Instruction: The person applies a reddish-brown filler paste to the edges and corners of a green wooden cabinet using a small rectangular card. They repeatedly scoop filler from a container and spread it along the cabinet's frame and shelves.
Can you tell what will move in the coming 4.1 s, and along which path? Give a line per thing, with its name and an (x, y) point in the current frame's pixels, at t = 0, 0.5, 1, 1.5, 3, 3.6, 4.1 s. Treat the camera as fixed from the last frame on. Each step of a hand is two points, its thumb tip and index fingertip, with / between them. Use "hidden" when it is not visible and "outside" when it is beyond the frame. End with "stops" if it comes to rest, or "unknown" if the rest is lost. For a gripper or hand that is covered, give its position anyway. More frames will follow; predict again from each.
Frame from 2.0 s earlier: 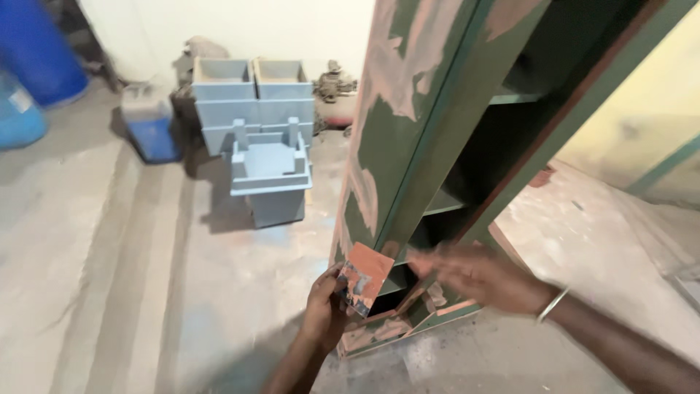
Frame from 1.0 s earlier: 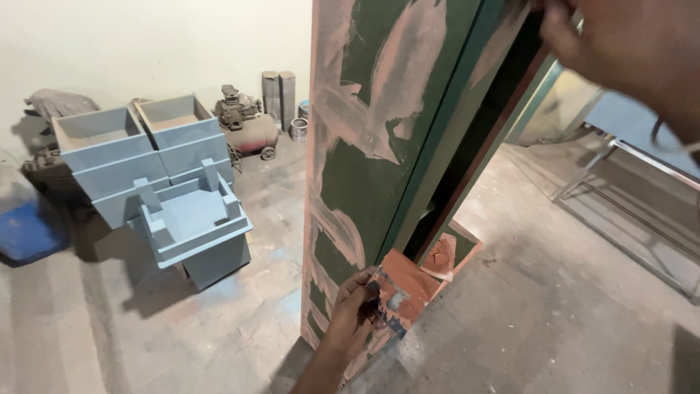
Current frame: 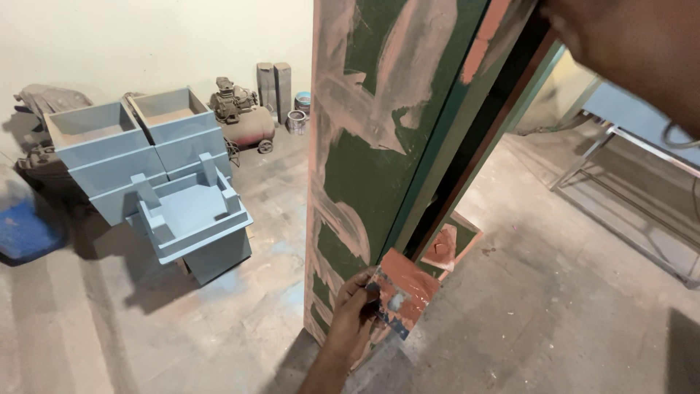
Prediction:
small rectangular putty scraper card: (401, 292) (398, 299) (408, 339) (448, 344) (421, 349) (423, 353) (404, 377)
left hand: (369, 286)/(378, 274) (366, 299)/(376, 282) (373, 328)/(386, 308) (416, 335)/(430, 321) (394, 355)/(398, 345) (393, 359)/(395, 343) (380, 382)/(384, 364)
right hand: (535, 26)/(534, 12) (527, 90)/(492, 59) (449, 329)/(406, 291) (489, 341)/(445, 322) (427, 237)/(392, 219) (448, 189)/(428, 163) (413, 312)/(382, 288)

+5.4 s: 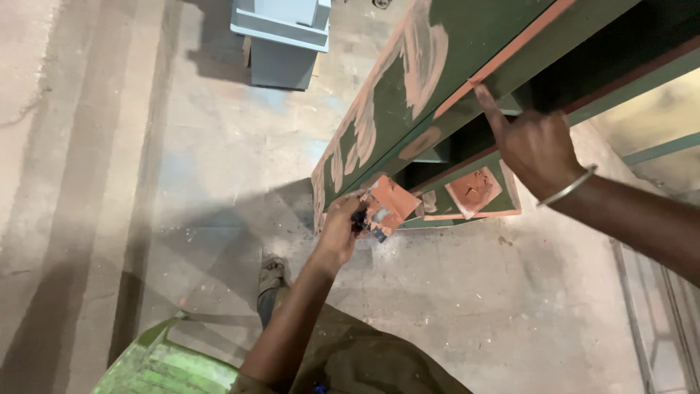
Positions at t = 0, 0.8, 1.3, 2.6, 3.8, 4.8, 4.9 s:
small rectangular putty scraper card: (386, 207) (367, 233) (386, 243) (369, 177) (340, 202) (330, 222) (331, 215)
left hand: (359, 198)/(371, 197) (342, 225)/(352, 222) (370, 224)/(378, 226) (355, 166)/(368, 164) (328, 194)/(338, 191) (322, 210)/(329, 209) (322, 203)/(326, 202)
right hand: (512, 125)/(484, 73) (407, 192)/(393, 150) (428, 243)/(405, 209) (473, 136)/(475, 122) (414, 166)/(409, 154) (338, 236)/(332, 221) (339, 239)/(331, 223)

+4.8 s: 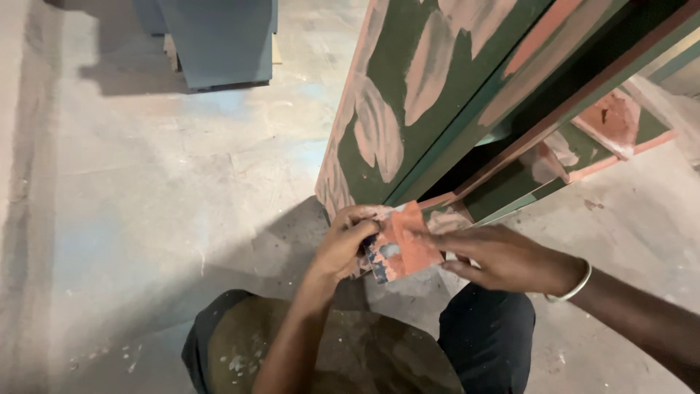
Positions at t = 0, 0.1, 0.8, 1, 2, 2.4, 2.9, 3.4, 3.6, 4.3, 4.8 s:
small rectangular putty scraper card: (402, 243) (397, 230) (383, 213) (389, 214) (368, 217) (373, 243) (379, 265) (342, 213) (347, 210) (343, 213) (331, 218)
left hand: (376, 225)/(390, 217) (369, 211)/(377, 206) (355, 205)/(366, 196) (359, 203)/(368, 195) (340, 212)/(355, 203) (347, 231)/(357, 225) (361, 244)/(372, 242) (318, 211)/(327, 206) (319, 210)/(330, 206) (315, 216)/(320, 215) (305, 217)/(314, 221)
right hand: (447, 268)/(416, 237) (456, 274)/(419, 243) (601, 56)/(603, 6) (573, 62)/(572, 23) (503, 130)/(486, 94) (410, 238)/(391, 199) (418, 270)/(383, 233) (434, 225)/(405, 173) (452, 194)/(414, 165) (412, 225)/(389, 200) (408, 230)/(383, 208)

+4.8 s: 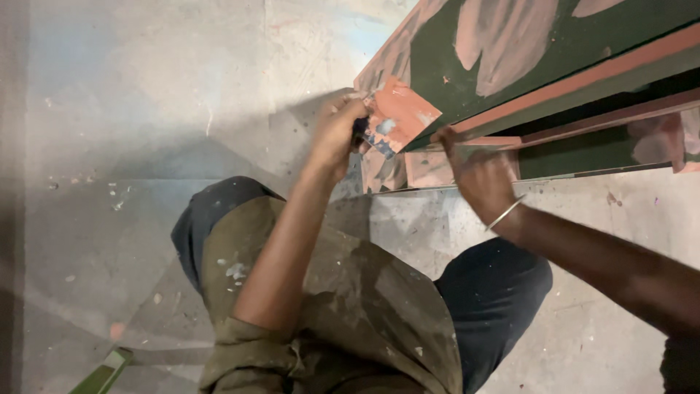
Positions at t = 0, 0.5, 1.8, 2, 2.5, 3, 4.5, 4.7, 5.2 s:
small rectangular putty scraper card: (398, 116) (398, 108) (439, 205) (436, 203) (477, 192) hidden outside outside outside
left hand: (367, 103)/(375, 113) (364, 97)/(374, 101) (426, 175)/(434, 183) (428, 174)/(429, 186) (460, 153)/(467, 166) unknown
right hand: (468, 162)/(452, 126) (466, 152)/(454, 118) (485, 213)/(475, 164) (465, 216)/(452, 167) (550, 251)/(496, 197) unknown

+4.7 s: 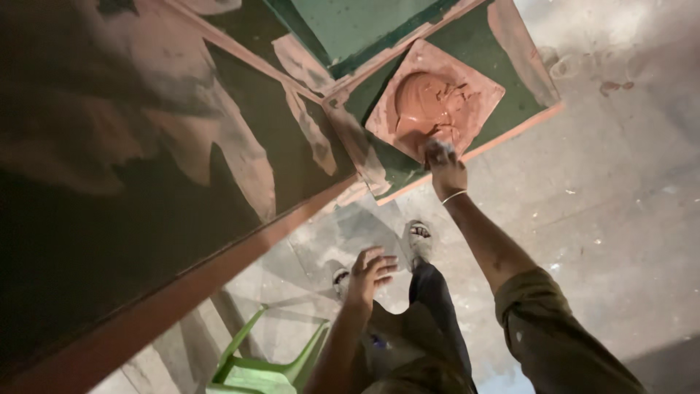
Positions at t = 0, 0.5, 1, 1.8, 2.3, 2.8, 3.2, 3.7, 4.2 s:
small rectangular putty scraper card: (437, 151) (419, 208) outside hidden hidden hidden outside outside (28, 391)
left hand: (380, 257)/(383, 249) (338, 277)/(347, 271) outside outside outside outside outside outside (6, 323)/(24, 331)
right hand: (435, 160)/(432, 147) (435, 210)/(425, 211) outside unknown

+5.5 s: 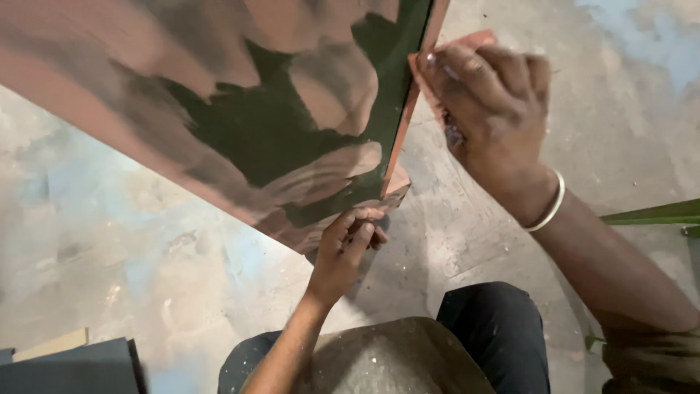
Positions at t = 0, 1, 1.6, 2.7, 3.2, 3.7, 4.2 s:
small rectangular putty scraper card: (457, 85) (398, 205) (387, 216) (408, 199) (418, 181) (455, 139) outside
left hand: (371, 226)/(381, 217) (367, 208)/(374, 203) (362, 212)/(368, 206) (366, 217)/(373, 210) (365, 208)/(371, 202) (398, 201)/(403, 199) (575, 233)/(599, 233)
right hand: (442, 83)/(426, 55) (396, 215)/(393, 200) (388, 214)/(388, 210) (407, 200)/(408, 185) (418, 182)/(421, 171) (460, 137)/(462, 135) outside

